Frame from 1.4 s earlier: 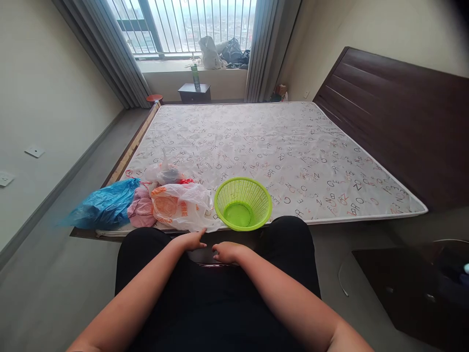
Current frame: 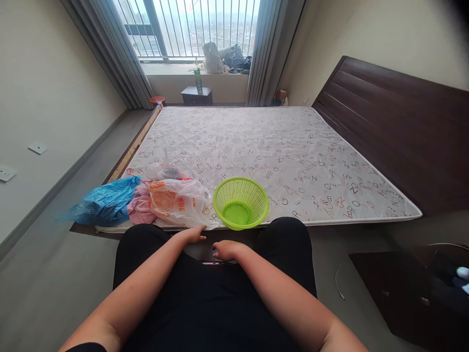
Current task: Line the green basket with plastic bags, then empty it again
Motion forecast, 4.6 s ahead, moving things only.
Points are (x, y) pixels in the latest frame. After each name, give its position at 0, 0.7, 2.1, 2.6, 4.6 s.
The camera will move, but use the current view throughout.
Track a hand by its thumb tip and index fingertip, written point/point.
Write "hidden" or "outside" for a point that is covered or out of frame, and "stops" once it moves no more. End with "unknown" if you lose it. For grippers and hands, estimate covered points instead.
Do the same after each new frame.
white plastic bag with orange print: (180, 202) (180, 202) (180, 202) (180, 202) (183, 218)
left hand: (205, 239)/(206, 226) (205, 239)/(206, 226) (205, 239)/(206, 228) (205, 239)/(206, 227) (80, 214)/(95, 228)
right hand: (214, 258)/(212, 252) (215, 257)/(212, 252) (215, 258)/(212, 251) (215, 258)/(212, 251) (221, 205)/(222, 189)

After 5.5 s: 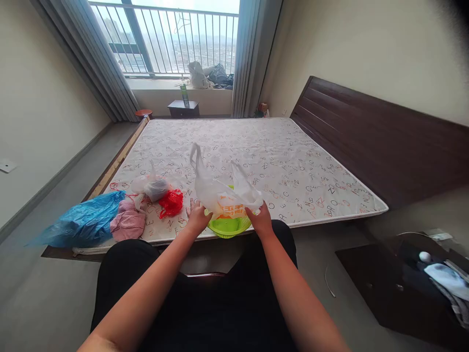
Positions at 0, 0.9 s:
white plastic bag with orange print: (226, 198) (228, 211)
left hand: (211, 214)/(211, 204) (220, 207)/(229, 205)
right hand: (246, 207)/(252, 198) (234, 211)/(228, 204)

